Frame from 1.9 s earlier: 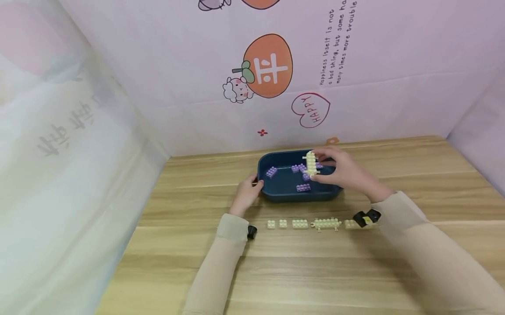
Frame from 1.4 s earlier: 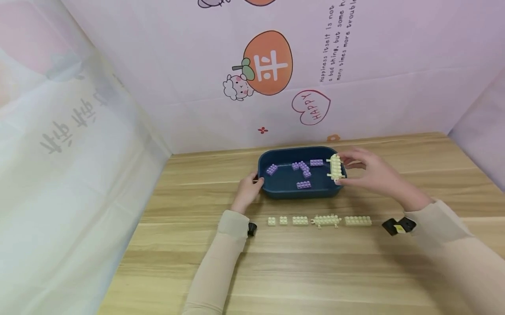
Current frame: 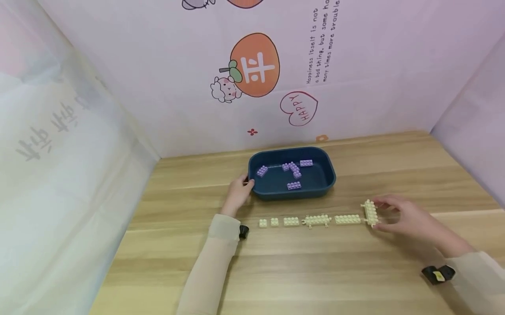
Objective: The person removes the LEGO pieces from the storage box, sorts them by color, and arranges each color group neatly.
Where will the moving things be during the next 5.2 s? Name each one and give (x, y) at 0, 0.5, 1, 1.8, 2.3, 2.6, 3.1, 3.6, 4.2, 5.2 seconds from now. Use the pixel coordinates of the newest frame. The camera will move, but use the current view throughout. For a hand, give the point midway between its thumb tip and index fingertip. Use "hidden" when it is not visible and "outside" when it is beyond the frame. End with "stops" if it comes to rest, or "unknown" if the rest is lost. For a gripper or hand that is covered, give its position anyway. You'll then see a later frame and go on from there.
right hand: (377, 214) (379, 218) (380, 217) (377, 200) (359, 187) (347, 182) (328, 173) (313, 174) (302, 180) (299, 185)

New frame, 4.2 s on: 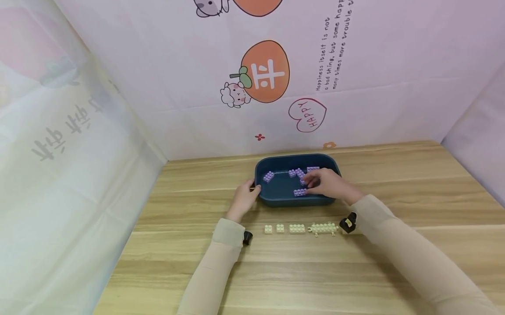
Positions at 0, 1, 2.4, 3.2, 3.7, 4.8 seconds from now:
purple 2x4 brick: (300, 192) (300, 192) (299, 184) (293, 210) (282, 227) (272, 246)
right hand: (309, 186) (306, 191) (305, 185) (299, 212) (288, 229) (276, 247)

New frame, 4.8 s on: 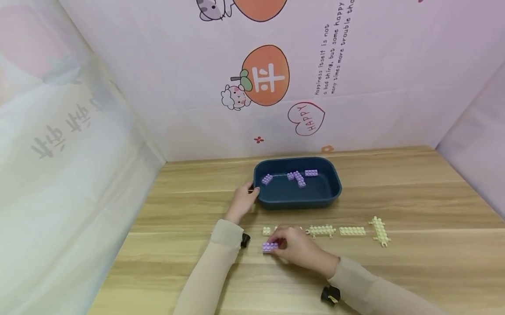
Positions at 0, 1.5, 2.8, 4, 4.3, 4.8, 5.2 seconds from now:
right hand: (274, 248) (273, 254) (302, 174) (304, 178) (305, 179) (308, 184) (305, 181)

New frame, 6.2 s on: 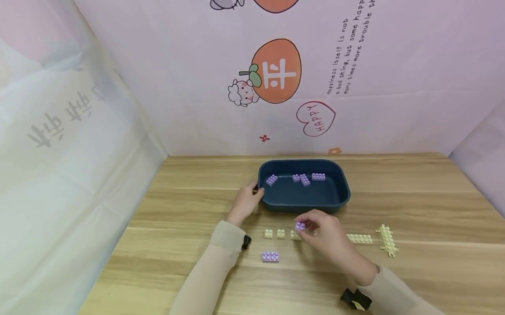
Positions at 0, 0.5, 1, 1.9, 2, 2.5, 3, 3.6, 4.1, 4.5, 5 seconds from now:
small purple 2x2 brick: (300, 226) (300, 240) (290, 253) (287, 259) stops
right hand: (302, 227) (303, 241) (293, 256) (288, 260) (290, 255) (307, 206) (311, 177) (309, 170) (309, 171) (307, 175) (307, 180)

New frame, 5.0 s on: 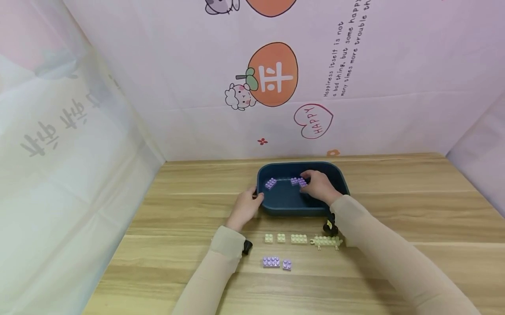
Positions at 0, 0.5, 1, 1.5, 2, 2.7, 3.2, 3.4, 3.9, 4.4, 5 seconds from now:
purple 2x4 brick: (302, 182) (302, 182) (303, 184) (308, 179) (305, 179) (307, 190) (311, 206) (310, 217) (308, 234) (305, 252) (303, 260)
right hand: (306, 182) (305, 183) (306, 186) (310, 179) (308, 180) (310, 193) (310, 210) (310, 219) (308, 236) (305, 254) (302, 262)

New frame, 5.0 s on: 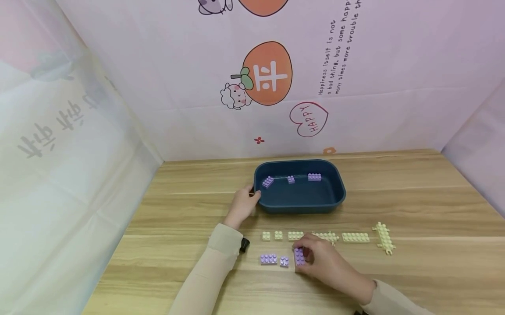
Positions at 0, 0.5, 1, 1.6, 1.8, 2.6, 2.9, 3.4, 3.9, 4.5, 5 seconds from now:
right hand: (298, 259) (298, 262) (298, 261) (301, 250) (301, 244) (302, 231) (303, 220) (305, 200) (305, 185) (301, 169) (298, 169)

